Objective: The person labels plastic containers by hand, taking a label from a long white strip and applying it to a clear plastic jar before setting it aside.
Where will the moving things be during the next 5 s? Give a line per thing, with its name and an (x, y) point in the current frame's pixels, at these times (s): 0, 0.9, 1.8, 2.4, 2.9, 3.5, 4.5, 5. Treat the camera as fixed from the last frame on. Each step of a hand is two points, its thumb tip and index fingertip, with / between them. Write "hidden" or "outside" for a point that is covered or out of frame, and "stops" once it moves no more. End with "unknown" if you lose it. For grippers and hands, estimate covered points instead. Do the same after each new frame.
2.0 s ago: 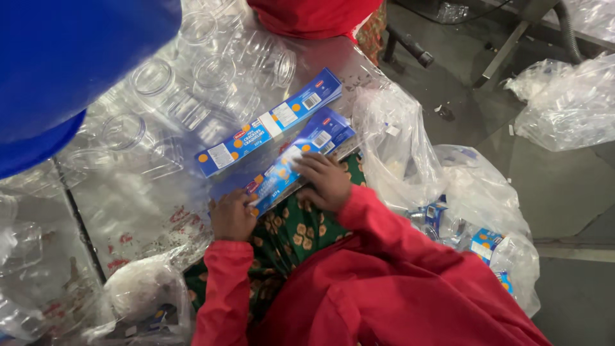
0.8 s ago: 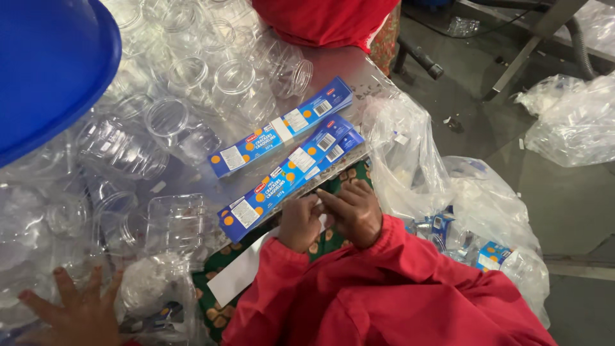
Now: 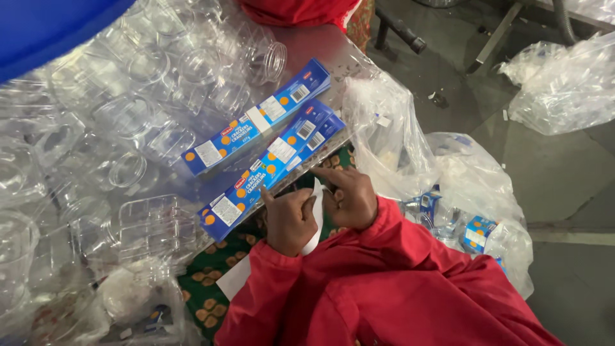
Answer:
blue cracker label: (309, 235) (286, 201) (311, 226) (319, 231) (308, 221) (349, 189) (277, 177) (265, 179)
clear plastic jar: (159, 226) (159, 226) (159, 226) (159, 226) (159, 226) (149, 224) (259, 182) (258, 182)
left hand: (311, 198)/(312, 202) (267, 192)/(268, 196) (308, 225)/(304, 215) (312, 215)/(317, 208) (302, 214)/(304, 211) (183, 215)/(119, 200) (227, 183)/(230, 179) (228, 185)/(229, 180)
right hand: (330, 193)/(315, 167) (317, 228)/(306, 191) (333, 207)/(314, 200) (323, 210)/(312, 192) (378, 156)/(365, 148) (352, 189)/(336, 191) (288, 175)/(270, 147) (291, 167)/(269, 148)

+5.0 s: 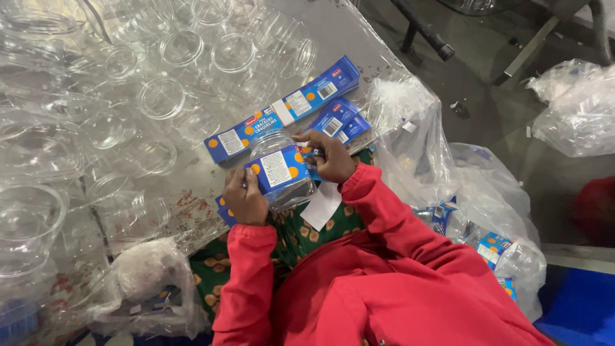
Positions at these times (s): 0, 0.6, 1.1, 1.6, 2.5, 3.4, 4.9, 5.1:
blue cracker label: (286, 168) (295, 154) (283, 145) (301, 153) (313, 167) hidden hidden hidden
clear plastic jar: (281, 171) (287, 176) (277, 152) (291, 158) (309, 167) hidden hidden hidden
blue cracker label: hidden hidden hidden hidden hidden (315, 230) (337, 226) (312, 216)
left hand: (250, 171)/(252, 166) (269, 178)/(264, 162) (281, 183)/(264, 181) (291, 186)/(278, 188) (301, 186)/(275, 175) (306, 214)/(307, 207) (332, 219)/(333, 221) (301, 201)/(303, 195)
right hand: (313, 159)/(294, 138) (303, 180)/(295, 154) (296, 189)/(320, 127) (310, 166)/(317, 157) (329, 185)/(334, 126) (335, 223)/(329, 217) (353, 207)/(341, 193) (410, 160)/(401, 151)

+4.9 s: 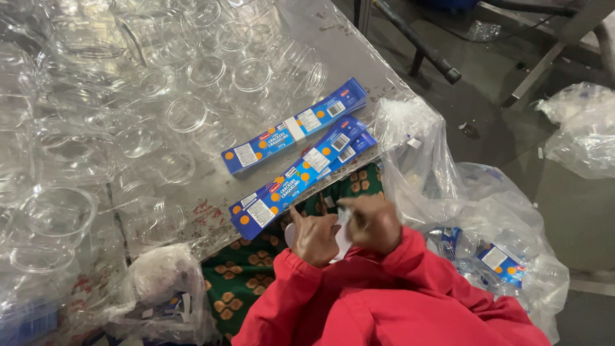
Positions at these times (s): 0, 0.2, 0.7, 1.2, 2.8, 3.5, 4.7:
blue cracker label: (340, 235) (316, 224) (272, 221) (303, 241) (358, 214) (366, 221) (293, 181)
clear plastic jar: (191, 123) (191, 123) (191, 123) (191, 123) (198, 120) (292, 178) (292, 180)
left hand: (336, 229)/(336, 231) (306, 210)/(307, 205) (190, 230)/(184, 214) (322, 228)/(321, 223) (242, 147)/(230, 134) (259, 150)/(260, 154) (260, 180)/(263, 182)
right hand: (356, 217)/(344, 203) (411, 172)/(402, 163) (359, 222)/(338, 215) (364, 213)/(350, 199) (374, 202)/(368, 193) (368, 182)/(360, 179) (317, 180)/(307, 157)

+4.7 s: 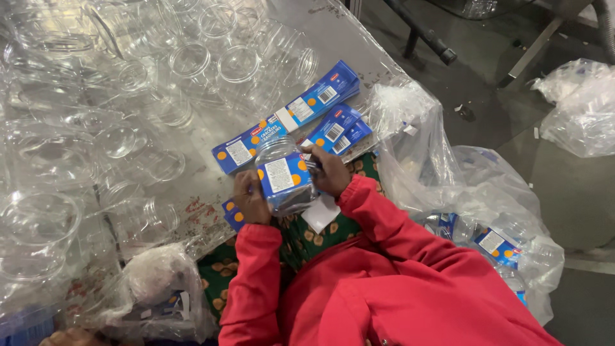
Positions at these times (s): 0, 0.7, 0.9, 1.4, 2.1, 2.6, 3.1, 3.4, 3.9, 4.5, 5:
blue cracker label: (288, 175) (291, 160) (282, 155) (308, 168) (393, 155) (493, 234) hidden hidden hidden hidden hidden
clear plastic jar: (285, 177) (288, 167) (279, 163) (296, 169) (388, 159) (489, 240) hidden hidden hidden hidden hidden
blue cracker label: hidden hidden hidden hidden (353, 212) (315, 217) (316, 218) (352, 225) (319, 232) (327, 233) (323, 221)
left hand: (254, 175)/(258, 177) (281, 193)/(264, 181) (286, 192)/(263, 190) (301, 199)/(288, 201) (340, 208)/(339, 201) (306, 194)/(309, 188) (311, 197)/(314, 190) (338, 218)/(336, 219) (324, 232)/(320, 226) (325, 222)/(325, 219) (321, 215)/(319, 208)
right hand: (313, 172)/(302, 149) (300, 186)/(306, 149) (309, 187)/(332, 150) (316, 176)/(323, 166) (396, 172)/(424, 146) (448, 247)/(458, 219) (451, 223)/(462, 231) (390, 212)/(399, 193) (341, 228)/(332, 221) (336, 221)/(326, 206) (396, 175)/(390, 167)

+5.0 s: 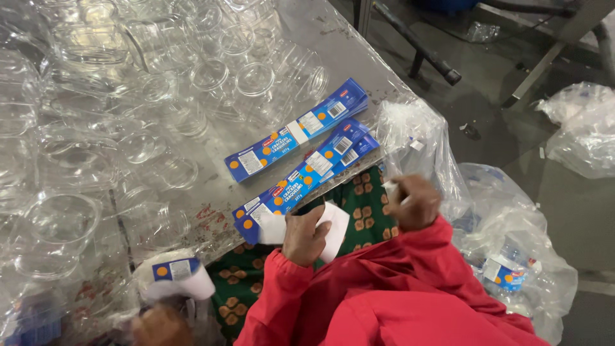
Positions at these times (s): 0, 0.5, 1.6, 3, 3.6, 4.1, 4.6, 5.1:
blue cracker label: (329, 229) (318, 219) (322, 234) (322, 235) (338, 223) (364, 220) (343, 200) (301, 195)
clear plastic jar: (171, 174) (171, 174) (171, 174) (171, 174) (171, 174) (164, 163) (251, 172) (290, 194)
left hand: (327, 223)/(326, 216) (299, 207)/(300, 197) (336, 233)/(337, 232) (353, 239)/(349, 236) (333, 223)/(336, 218) (183, 153)/(141, 115) (267, 184)/(231, 163) (262, 189)/(261, 201)
right hand: (401, 186)/(396, 179) (346, 239)/(338, 212) (348, 230)/(338, 219) (356, 233)/(345, 224) (361, 206)/(352, 184) (374, 205)/(365, 194) (350, 186)/(344, 185) (319, 192)/(311, 164)

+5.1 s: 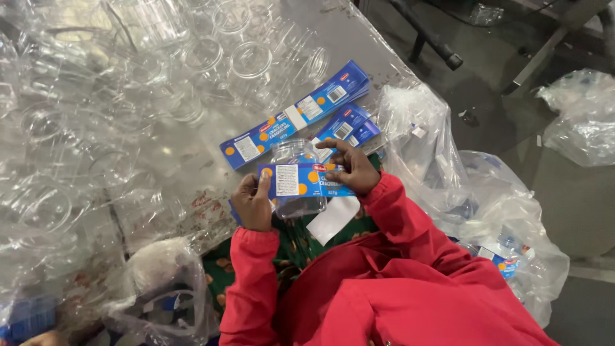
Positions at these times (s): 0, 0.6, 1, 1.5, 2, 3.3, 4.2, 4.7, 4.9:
blue cracker label: (307, 181) (303, 179) (308, 190) (293, 156) (315, 169) (494, 292) hidden hidden hidden
clear plastic jar: (296, 179) (301, 178) (306, 194) (298, 164) (307, 171) (491, 297) hidden hidden hidden
left hand: (266, 173)/(265, 185) (268, 173)/(271, 176) (279, 188)/(261, 161) (280, 180)/(272, 178) (296, 185)/(288, 191) (287, 200)/(273, 172) (286, 200)/(274, 174) (279, 196)/(279, 191) (274, 189)/(276, 190)
right hand: (326, 178)/(319, 149) (327, 176)/(317, 147) (320, 174)/(309, 157) (313, 203)/(316, 155) (325, 181)/(328, 179) (476, 277)/(474, 249) (453, 213)/(510, 208) (463, 167)/(493, 158) (337, 173)/(336, 154)

